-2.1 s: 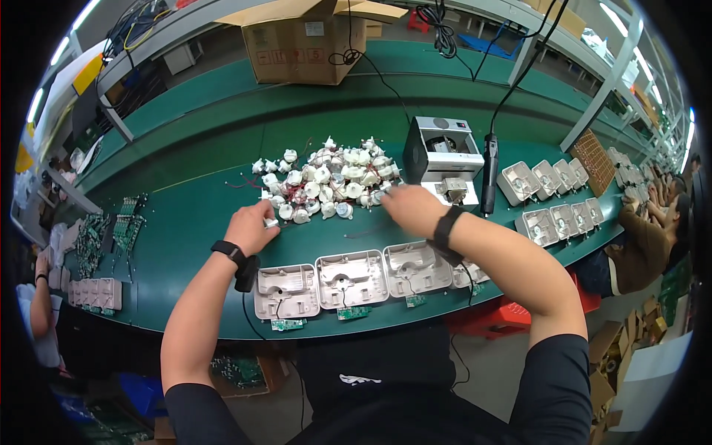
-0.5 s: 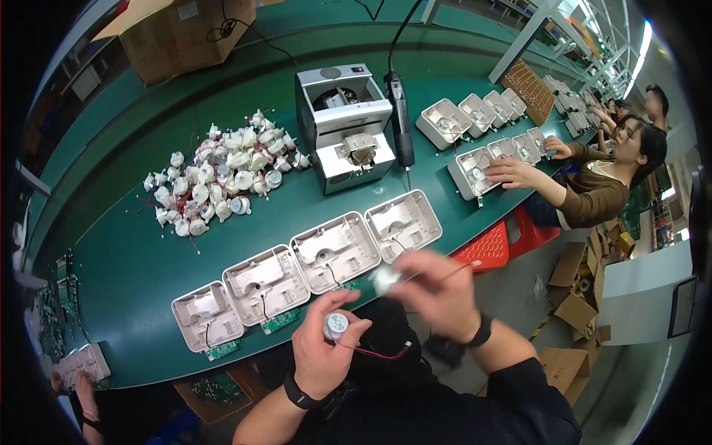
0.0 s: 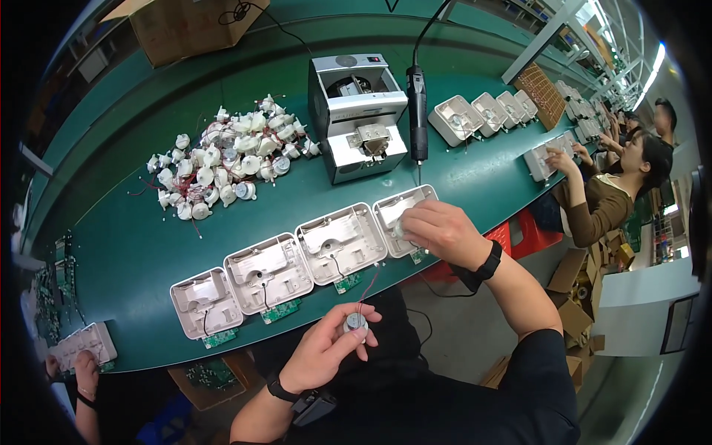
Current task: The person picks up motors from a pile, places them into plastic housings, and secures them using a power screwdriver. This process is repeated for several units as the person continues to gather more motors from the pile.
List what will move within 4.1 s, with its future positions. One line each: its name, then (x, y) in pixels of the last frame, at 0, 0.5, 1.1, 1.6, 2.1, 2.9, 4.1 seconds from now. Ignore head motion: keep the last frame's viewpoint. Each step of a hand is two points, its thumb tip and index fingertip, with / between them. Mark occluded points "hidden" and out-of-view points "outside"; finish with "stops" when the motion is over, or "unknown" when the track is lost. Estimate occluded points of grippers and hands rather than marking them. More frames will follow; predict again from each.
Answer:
white motor with wires: (356, 323) (355, 328) (352, 338) (341, 345) (335, 249) (328, 250) (327, 250)
white motor with wires: (246, 190) (246, 190) (246, 190) (246, 190) (246, 190) (251, 193) (193, 231)
left hand: (366, 333)/(370, 311) (362, 340)/(362, 309) (362, 348)/(344, 313) (340, 349)/(344, 324) (233, 312)/(228, 294) (250, 207)/(242, 192) (191, 233)/(200, 209)
right hand: (410, 239)/(410, 228) (413, 241)/(411, 228) (362, 343)/(347, 330) (363, 346)/(350, 330) (343, 256)/(336, 246) (361, 257)/(343, 241) (347, 293)/(333, 270)

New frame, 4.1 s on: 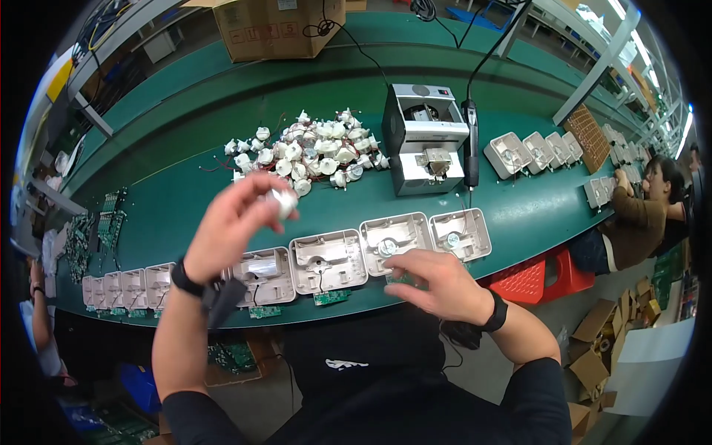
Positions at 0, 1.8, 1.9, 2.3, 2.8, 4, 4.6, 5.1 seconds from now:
white motor with wires: (283, 201) (318, 266) stops
white motor with wires: hidden hidden hidden (307, 178) (306, 118) (251, 289) (248, 283) (255, 279)
black power screwdriver: (471, 145) (471, 145) (471, 145) (471, 145) (471, 145) (471, 145) (471, 145) (515, 115)
left hand: (278, 205)/(288, 187) (316, 274)/(309, 242) (313, 274)/(305, 242) (282, 293)/(270, 271) (302, 279)/(300, 265) (251, 301)/(245, 283) (249, 298)/(242, 274) (252, 290)/(248, 269)
right hand: (398, 286)/(390, 264) (316, 201)/(315, 193) (308, 200)/(307, 193) (314, 197)/(317, 189) (301, 117)/(302, 104) (390, 307)/(393, 285) (475, 126)/(485, 117) (505, 90)/(505, 96)

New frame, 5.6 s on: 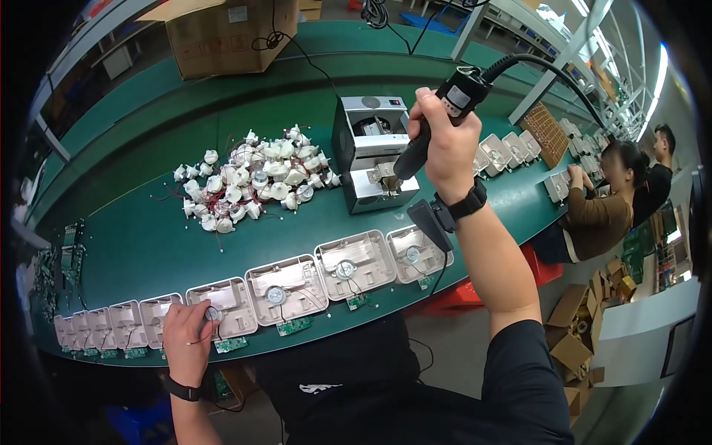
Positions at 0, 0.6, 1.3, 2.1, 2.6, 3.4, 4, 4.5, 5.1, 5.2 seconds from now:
black power screwdriver: (441, 122) (494, 226) (480, 234) (460, 224) (425, 199) (453, 126) (435, 123) (483, 224) (463, 229) (457, 227)
white plastic housing: (418, 251) (418, 251) (418, 251) (412, 264) (406, 272) (416, 247) stops
left hand: (212, 327)/(207, 304) (205, 327)/(199, 304) (204, 327)/(198, 303) (402, 259)/(406, 235) (404, 245)/(412, 229) (362, 279)/(357, 246) (216, 336)/(199, 317) (217, 338)/(195, 310) (202, 328)/(198, 304) (204, 329)/(199, 307)
right hand: (424, 91)/(419, 103) (480, 211)/(481, 203) (459, 220)/(466, 209) (448, 222)/(458, 215) (434, 212)/(443, 204) (431, 106)/(427, 118) (415, 96)/(411, 105) (487, 207)/(478, 195) (438, 222)/(442, 211) (432, 221)/(436, 210)

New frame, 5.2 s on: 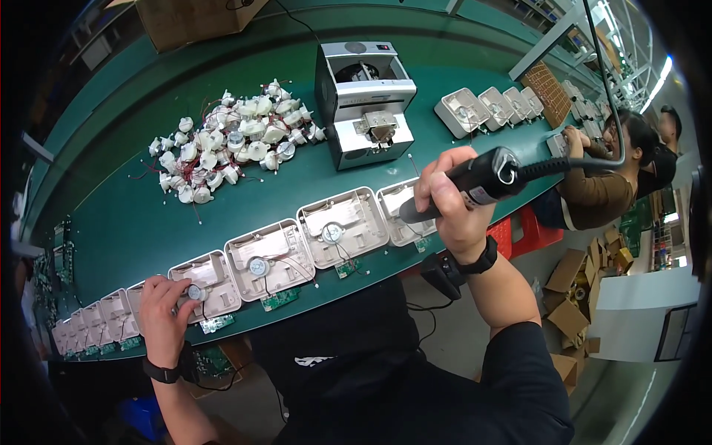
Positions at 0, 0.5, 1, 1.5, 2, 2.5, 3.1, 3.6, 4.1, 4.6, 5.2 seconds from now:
white motor with wires: (195, 291) (215, 286) (239, 270) (242, 269) (238, 272) (240, 271) (241, 269) (266, 252) (268, 252) (279, 248) (300, 240)
black power screwdriver: (461, 187) (477, 160) (514, 117) (465, 81) (557, 172) (481, 159) (460, 145) (453, 83) (465, 150) (472, 82) (478, 177)
white plastic housing: (205, 285) (227, 278) (251, 262) (254, 260) (254, 262) (255, 259) (254, 259) (278, 242) (281, 243) (291, 240) (311, 232)
left hand: (192, 308)/(185, 286) (213, 299)/(205, 277) (220, 281)/(188, 252) (235, 275)/(204, 243) (242, 278)/(206, 240) (244, 278)/(208, 239) (246, 279)/(211, 241) (269, 261)/(234, 222) (271, 261)/(236, 221) (283, 258)/(246, 219) (303, 248)/(268, 210)
right hand: (432, 179)/(436, 166) (459, 146)/(458, 137) (505, 90)/(498, 84) (440, 50)/(434, 58) (566, 150)/(552, 140) (456, 141)/(456, 133) (437, 132)/(438, 127) (424, 60)/(423, 66) (436, 136)/(440, 130) (447, 53)/(445, 54) (453, 165)/(452, 152)

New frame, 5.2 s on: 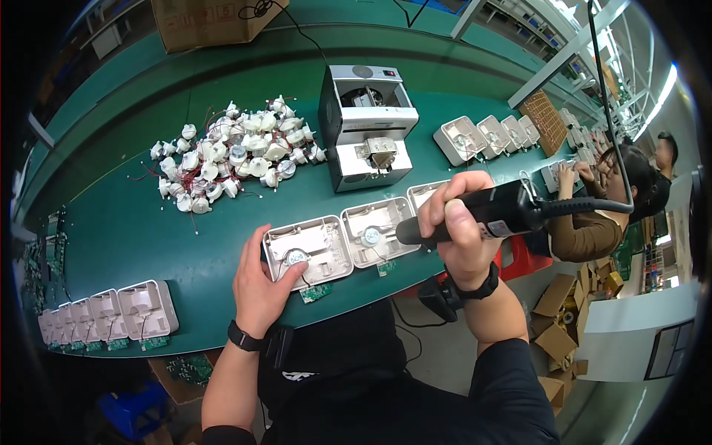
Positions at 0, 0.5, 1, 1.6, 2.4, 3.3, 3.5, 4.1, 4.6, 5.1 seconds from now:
white motor with wires: (296, 258) (295, 259) (320, 253) (322, 252) (348, 240) (353, 237) (359, 236) hidden hidden (411, 224)
black power screwdriver: (473, 216) (442, 205) (452, 115) (449, 217) (459, 155) (473, 147) (454, 122) (391, 213) (404, 241) (209, 310)
white plastic housing: (308, 253) (307, 253) (332, 251) (332, 250) (358, 238) (363, 234) (369, 231) (357, 232) (481, 203) (481, 203)
left hand: (298, 266)/(267, 227) (302, 266)/(268, 228) (326, 261)/(295, 224) (327, 259)/(296, 223) (352, 249)/(318, 213) (356, 245)/(325, 209) (361, 242)/(330, 207) (363, 241)/(333, 208) (347, 301)/(320, 243) (258, 343)/(255, 321)
right hand: (450, 204)/(451, 190) (414, 194)/(418, 185) (434, 87)/(434, 87) (422, 203)/(427, 194) (442, 121)/(441, 120) (463, 112)/(461, 107) (440, 93)/(441, 92) (347, 216)/(355, 202) (349, 248)/(366, 229) (276, 281)/(291, 242)

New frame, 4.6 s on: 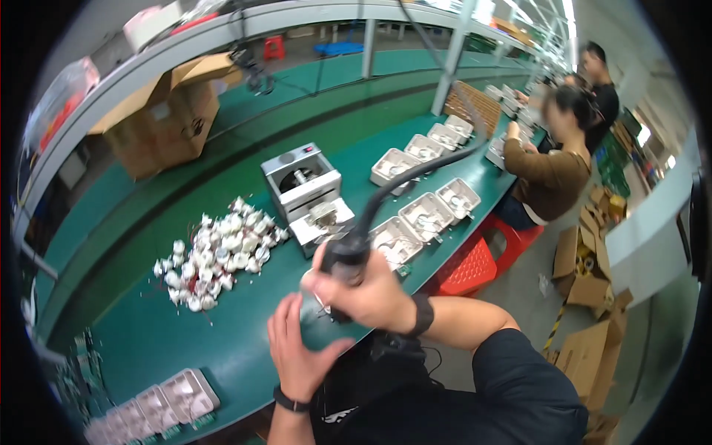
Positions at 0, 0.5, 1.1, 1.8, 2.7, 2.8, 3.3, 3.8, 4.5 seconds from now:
white motor with wires: (456, 201) (456, 201) (456, 201) (466, 191) (476, 162) (478, 154) hidden hidden hidden
black power screwdriver: (345, 267) (237, 380) (285, 348) (338, 260) (388, 217) (396, 227) (379, 193) (372, 198) (350, 198)
white plastic housing: (458, 198) (458, 198) (458, 198) (468, 188) (474, 158) stops
white plastic housing: (190, 395) (190, 395) (190, 395) (190, 395) (190, 395) (190, 395) (190, 395) (249, 384) (301, 352)
white plastic housing: (157, 409) (157, 409) (157, 409) (157, 409) (157, 409) (157, 409) (157, 409) (199, 401) (244, 378)
white plastic housing: (132, 419) (132, 419) (132, 419) (132, 419) (132, 419) (132, 419) (132, 419) (161, 413) (194, 398)
white plastic housing: (115, 426) (115, 426) (115, 426) (115, 426) (115, 426) (115, 426) (115, 426) (128, 419) (156, 406)
left hand: (343, 337)/(299, 297) (283, 394)/(275, 378) (323, 376)/(318, 357) (362, 290)/(348, 268) (407, 251)/(394, 247) (415, 262)/(402, 259) (299, 344)/(279, 322) (146, 417)/(137, 417) (183, 408)/(173, 407)
right hand: (307, 285)/(315, 269) (280, 341)/(284, 309) (347, 320)/(354, 285) (482, 185)/(492, 184) (475, 164)/(479, 163) (440, 202)/(430, 203) (373, 187)/(373, 193) (361, 185)/(360, 174) (327, 352)/(320, 321)

